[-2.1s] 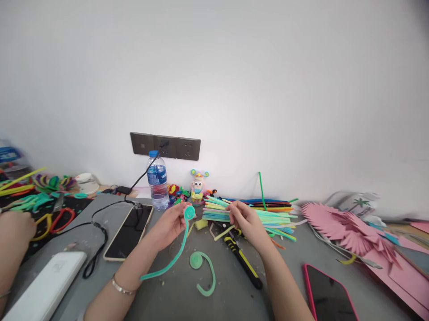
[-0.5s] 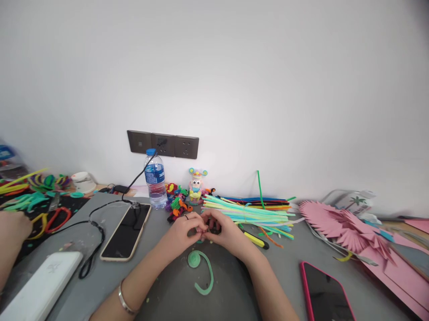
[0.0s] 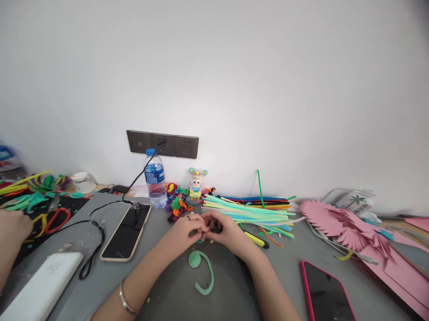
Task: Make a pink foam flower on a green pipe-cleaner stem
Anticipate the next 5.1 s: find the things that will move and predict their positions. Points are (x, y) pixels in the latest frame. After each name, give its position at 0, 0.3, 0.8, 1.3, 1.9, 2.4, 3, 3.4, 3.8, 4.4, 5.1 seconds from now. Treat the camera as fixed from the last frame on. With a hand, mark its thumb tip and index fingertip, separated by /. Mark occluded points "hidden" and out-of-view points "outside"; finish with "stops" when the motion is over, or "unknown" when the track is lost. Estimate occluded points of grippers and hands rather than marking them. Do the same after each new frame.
left hand: (202, 232)/(208, 238) (202, 232)/(209, 237) (203, 233)/(211, 234) (202, 232)/(213, 231) (202, 232)/(210, 233) (203, 231)/(211, 232) (204, 230)/(207, 229) (205, 232)/(205, 227) (204, 230)/(204, 230) stops
right hand: (203, 235)/(199, 222) (203, 235)/(199, 223) (204, 235)/(199, 225) (203, 233)/(198, 226) (202, 237)/(198, 228) (202, 236)/(199, 229) (201, 234)/(198, 229) (200, 235)/(197, 226) (200, 233)/(205, 226) (202, 233)/(211, 230) (201, 233)/(214, 231)

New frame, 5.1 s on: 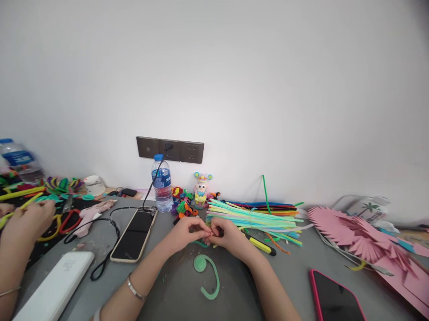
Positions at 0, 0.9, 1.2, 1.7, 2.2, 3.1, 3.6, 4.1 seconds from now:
right hand: (207, 237)/(220, 235) (276, 231)/(288, 248) (298, 240)/(317, 264) (297, 238)/(315, 262) (238, 238)/(245, 249) (204, 237)/(204, 226) (204, 236)/(206, 223) (205, 237)/(212, 236)

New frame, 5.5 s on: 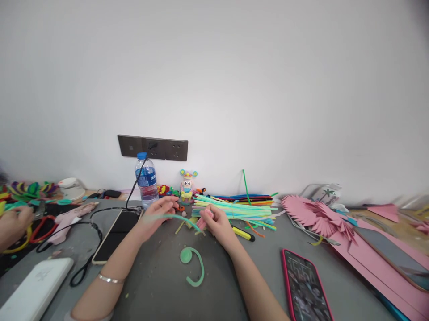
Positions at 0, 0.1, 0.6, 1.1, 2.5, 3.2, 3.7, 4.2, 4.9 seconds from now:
pink flower with coiled green pipe-cleaner stem: (202, 225) (203, 223) (200, 210) (192, 213) (199, 224) (196, 220) (188, 211) (190, 211) (200, 230)
left hand: (175, 204)/(179, 201) (175, 205)/(178, 202) (190, 217)/(188, 210) (194, 218)/(193, 213) (194, 223)/(198, 224) (198, 221)/(193, 226) (190, 211)/(184, 216) (185, 209)/(184, 211) (197, 229)/(198, 227)
right hand: (200, 212)/(207, 219) (204, 208)/(210, 218) (205, 207)/(205, 212) (194, 221)/(193, 214) (207, 208)/(206, 205) (202, 211)/(202, 213) (201, 214)/(200, 217) (198, 215)/(199, 215) (202, 211)/(198, 217)

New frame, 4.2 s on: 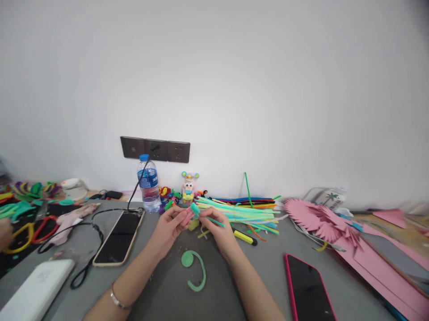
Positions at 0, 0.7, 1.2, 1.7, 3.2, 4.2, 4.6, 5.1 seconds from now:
pink flower with coiled green pipe-cleaner stem: (192, 213) (202, 233) (197, 228) (187, 212) (197, 227) (195, 217) stops
left hand: (187, 212)/(185, 214) (199, 232)/(200, 229) (198, 229)/(196, 231) (188, 213)/(184, 215) (196, 226)/(201, 225) (194, 221)/(194, 214) stops
right hand: (199, 218)/(201, 218) (204, 213)/(200, 219) (204, 213)/(200, 217) (197, 219)/(197, 225) (199, 230)/(197, 228) (194, 218)/(194, 221) stops

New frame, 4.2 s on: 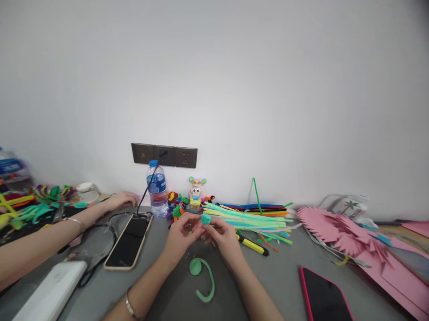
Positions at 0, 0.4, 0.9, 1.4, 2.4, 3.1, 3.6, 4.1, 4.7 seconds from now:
right hand: (202, 224)/(202, 227) (205, 222)/(204, 230) (204, 222)/(204, 229) (202, 224)/(200, 225) (203, 224)/(201, 230) (207, 221)/(202, 238) (210, 220)/(211, 224) (207, 223)/(206, 225) (207, 223)/(208, 226)

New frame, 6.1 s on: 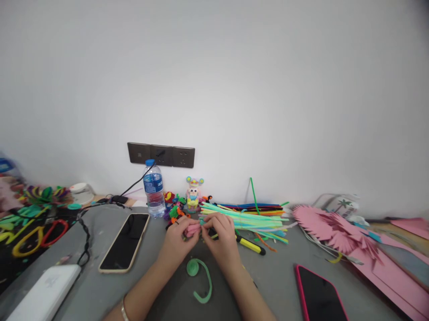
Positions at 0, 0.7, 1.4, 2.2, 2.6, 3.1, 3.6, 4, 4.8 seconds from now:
pink flower with coiled green pipe-cleaner stem: (196, 228) (196, 231) (193, 222) (192, 220) (193, 221) (192, 220) (194, 221) stops
left hand: (197, 229)/(200, 226) (196, 233)/(201, 231) (194, 224)/(197, 220) (193, 222)/(195, 219) (193, 223)/(194, 219) (193, 222)/(194, 218) (196, 222)/(196, 219) stops
right hand: (206, 226)/(205, 231) (205, 228)/(206, 236) (206, 226)/(204, 228) (209, 224)/(208, 229) (208, 226)/(207, 231) (207, 227)/(207, 233) (209, 228)/(209, 233) (212, 220)/(210, 223) (210, 224)/(213, 230)

